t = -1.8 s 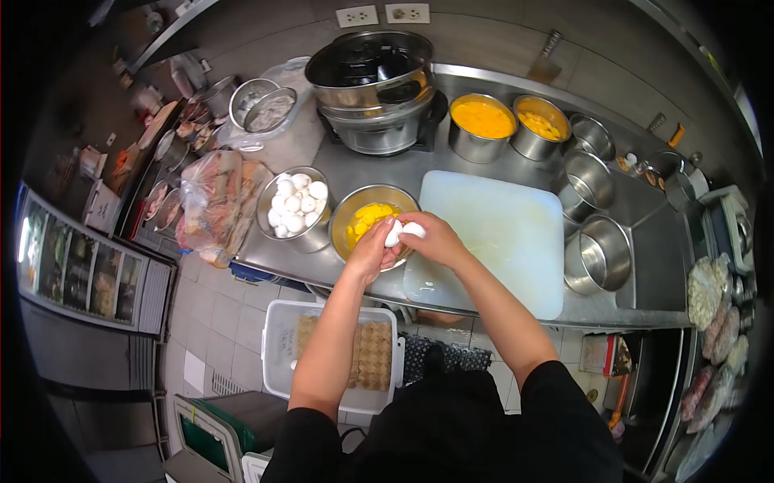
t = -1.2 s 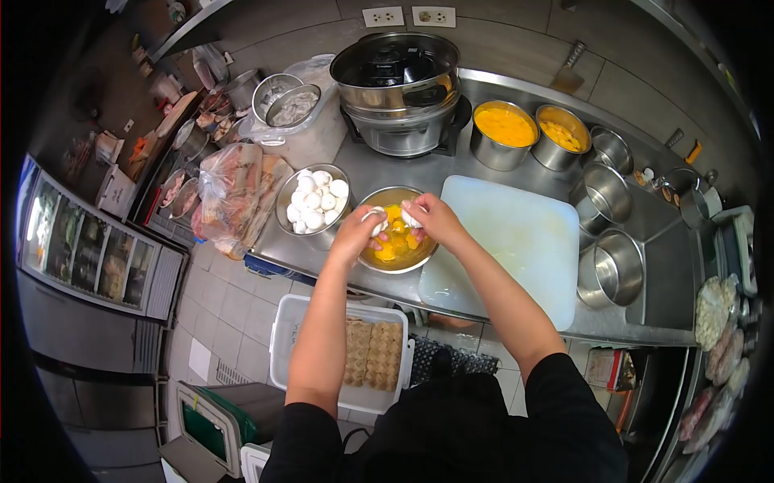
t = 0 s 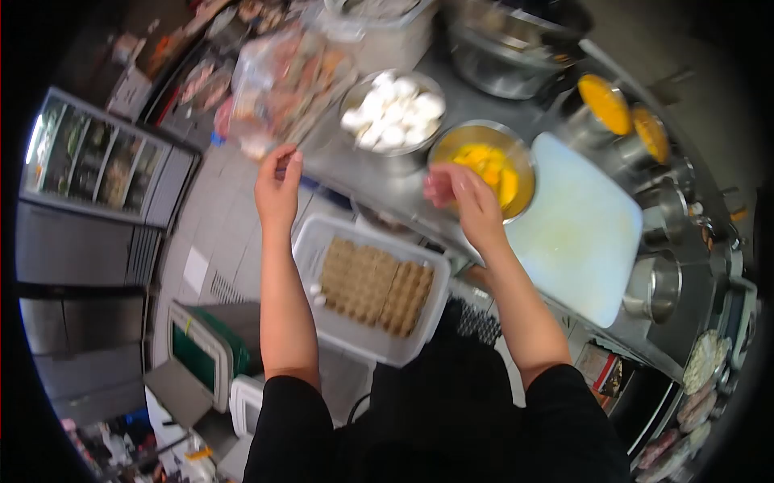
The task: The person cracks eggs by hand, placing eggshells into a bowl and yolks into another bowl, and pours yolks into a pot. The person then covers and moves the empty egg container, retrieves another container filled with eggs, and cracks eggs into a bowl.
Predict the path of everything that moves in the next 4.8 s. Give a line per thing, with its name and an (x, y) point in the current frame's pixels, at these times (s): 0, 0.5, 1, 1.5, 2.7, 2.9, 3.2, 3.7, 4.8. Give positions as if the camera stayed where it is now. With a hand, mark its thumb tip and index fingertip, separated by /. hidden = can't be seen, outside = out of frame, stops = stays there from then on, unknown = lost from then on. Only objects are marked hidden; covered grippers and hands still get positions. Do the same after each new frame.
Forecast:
white egg: (316, 289) (308, 279) (328, 282) (353, 285) (527, 184) (530, 153) (476, 105) hidden hidden
white egg: (319, 299) (314, 291) (329, 283) (401, 303) (564, 180) (567, 165) (562, 169) (513, 171) hidden
left hand: (304, 155)/(297, 147) (304, 279)/(303, 281) (324, 295)/(322, 292) (357, 291)/(360, 280) (524, 154)/(516, 167) (529, 146)/(512, 144) (457, 110)/(436, 89) (498, 182)/(496, 151) (341, 340)/(323, 345)
right hand: (450, 173)/(432, 168) (319, 291)/(319, 282) (332, 280)/(333, 279) (409, 306)/(400, 295) (522, 175)/(521, 152) (525, 161)/(524, 138) (518, 155)/(523, 143) (498, 150)/(493, 157) (436, 293)/(444, 298)

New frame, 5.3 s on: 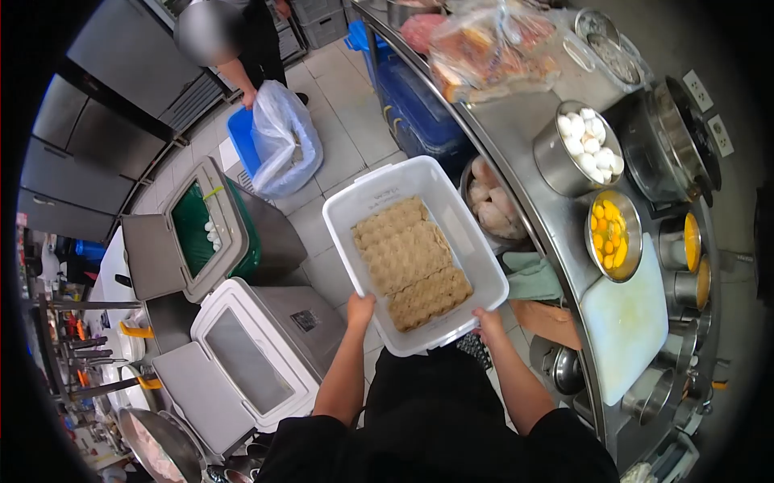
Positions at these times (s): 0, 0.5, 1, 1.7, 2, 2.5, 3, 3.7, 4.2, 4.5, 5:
white plastic bin labeled NEW STOCKS with egg trays: (414, 256) (340, 210) (327, 194) (330, 129) (324, 105) (317, 65) (311, 19) outside outside outside outside
left hand: (371, 293)/(368, 290) (279, 248)/(281, 240) (263, 225)/(265, 223) (276, 141)/(278, 145) (273, 113)/(275, 119) (272, 73)/(273, 78) (272, 23)/(272, 27) outside outside outside outside
right hand: (473, 308)/(477, 299) (403, 267)/(412, 259) (389, 232)/(401, 229) (363, 151)/(375, 153) (356, 119)/(366, 123) (345, 68)/(354, 72) (330, 14)/(336, 23) outside outside outside outside

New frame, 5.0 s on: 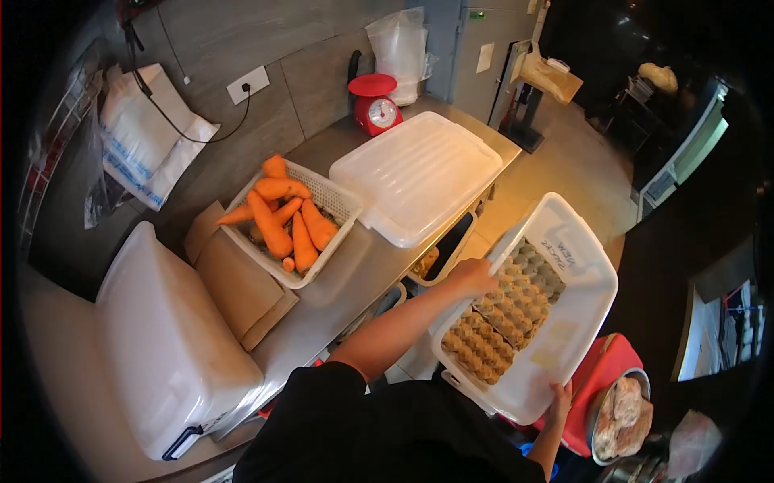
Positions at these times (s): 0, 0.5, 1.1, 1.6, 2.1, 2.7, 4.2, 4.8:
white plastic bin labeled NEW STOCKS with egg trays: (524, 312) (530, 288) (564, 275) (524, 186) (431, 142) (406, 154) (413, 157) (413, 157)
white plastic lid: (416, 178) (434, 172) (455, 123) (402, 74) (408, 4) (409, 105) (417, 113) (417, 113)
left hand: (495, 279)/(486, 276) (442, 236)/(420, 226) (466, 140)/(455, 122) (380, 5)/(379, 2) (369, 8)/outside (478, 169)/(456, 143) outside/(171, 478) (180, 458)/(166, 454)
right hand: (555, 380)/(559, 368) (572, 324)/(570, 322) (600, 318)/(600, 316) (599, 236)/(597, 232) (494, 147)/(493, 161) (493, 118)/(488, 137) (402, 294)/(400, 294) (122, 327)/(121, 323)

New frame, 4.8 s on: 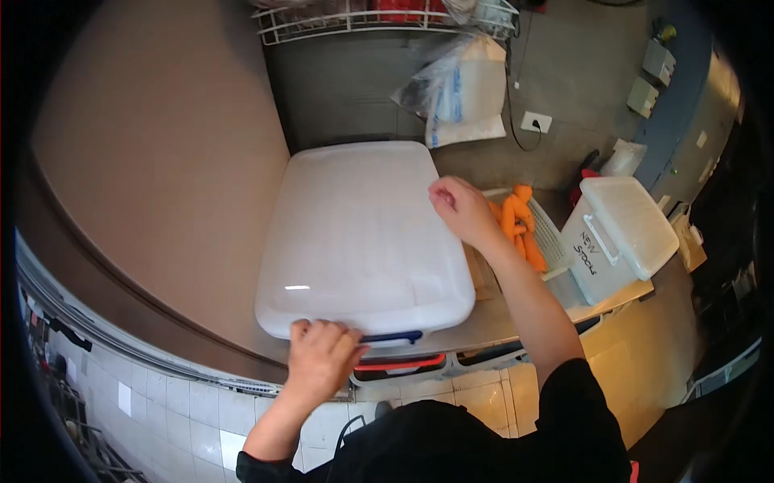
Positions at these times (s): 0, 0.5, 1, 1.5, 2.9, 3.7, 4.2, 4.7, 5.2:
plastic bin of eggs with blue handle labeled OLD STOCKS: (365, 254) (365, 254) (365, 254) (365, 254) (365, 254) (365, 254) (365, 254) (365, 259) (364, 283)
large white plastic lid: (363, 239) (363, 239) (353, 251) (363, 243) (663, 222) (631, 224) (643, 222) stops
left hand: (360, 347)/(358, 332) (348, 366)/(349, 352) (273, 331)/(258, 324) (277, 320)/(261, 312) (284, 371)/(293, 360) (292, 371)/(299, 364) (289, 366)/(309, 369) (286, 398)/(300, 389) (344, 290)/(343, 254)
right hand: (437, 193)/(436, 190) (372, 139)/(381, 136) (382, 137)/(392, 128) (445, 215)/(443, 222) (693, 271)/(691, 262) (674, 249)/(673, 258) (408, 384)/(391, 365) (379, 342)/(371, 333) (373, 386)/(371, 376)

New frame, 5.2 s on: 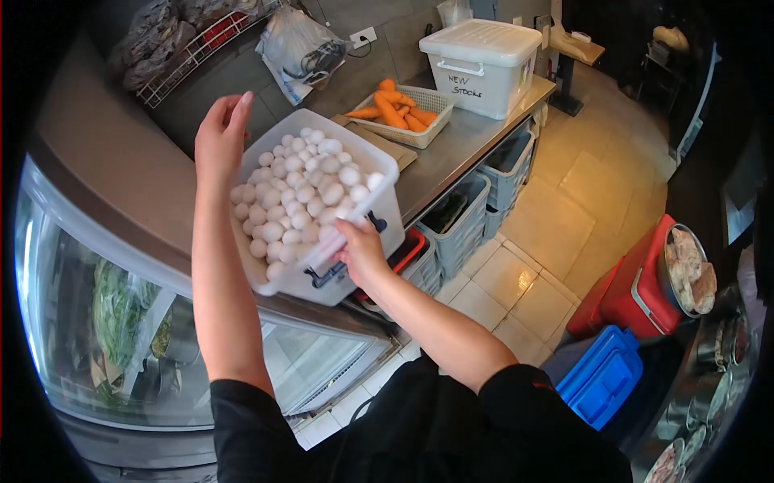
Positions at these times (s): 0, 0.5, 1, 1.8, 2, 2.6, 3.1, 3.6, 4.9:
plastic bin of eggs with blue handle labeled OLD STOCKS: (312, 205) (329, 234) (345, 244) (407, 276) (439, 362) outside outside outside outside
left hand: (248, 93)/(248, 103) (280, 152)/(293, 167) (286, 197)/(290, 204) (368, 178)/(369, 184) (416, 275)/(408, 272) (487, 469)/(478, 452) outside outside unknown
right hand: (337, 215)/(335, 216) (400, 263)/(395, 261) (440, 304)/(433, 304) (453, 378)/(454, 372) (473, 465)/(468, 461) outside unknown

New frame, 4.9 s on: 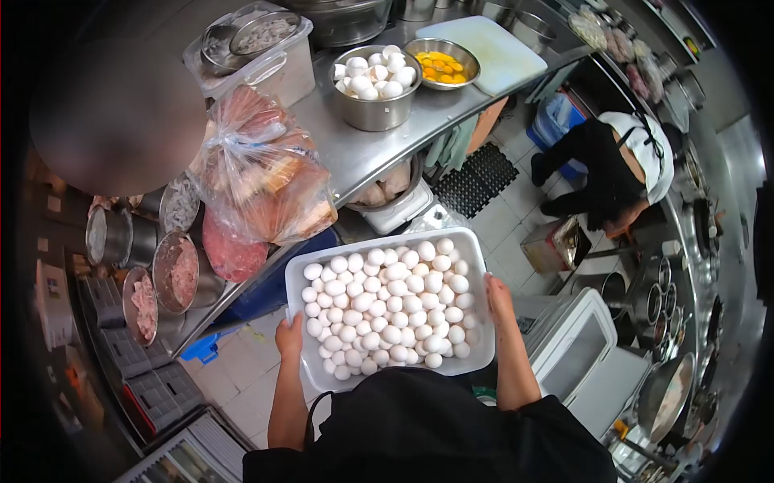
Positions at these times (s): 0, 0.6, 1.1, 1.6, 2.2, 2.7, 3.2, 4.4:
plastic bin of eggs with blue handle labeled OLD STOCKS: (389, 309) (414, 272) (454, 247) (442, 237) (441, 238) (436, 235) (446, 226) (444, 228)
left hand: (298, 309)/(297, 314) (327, 278)/(323, 291) (386, 280)/(385, 298) (380, 270)/(381, 288) (382, 269)/(383, 287) (376, 262)/(373, 276) (415, 255)/(400, 267) (424, 191)/(411, 192)
right hand: (486, 269)/(485, 283) (502, 228)/(502, 241) (511, 185)/(515, 196) (493, 177)/(496, 184) (485, 174)/(489, 189) (487, 171)/(486, 185) (485, 174)/(487, 185) (462, 197)/(450, 193)

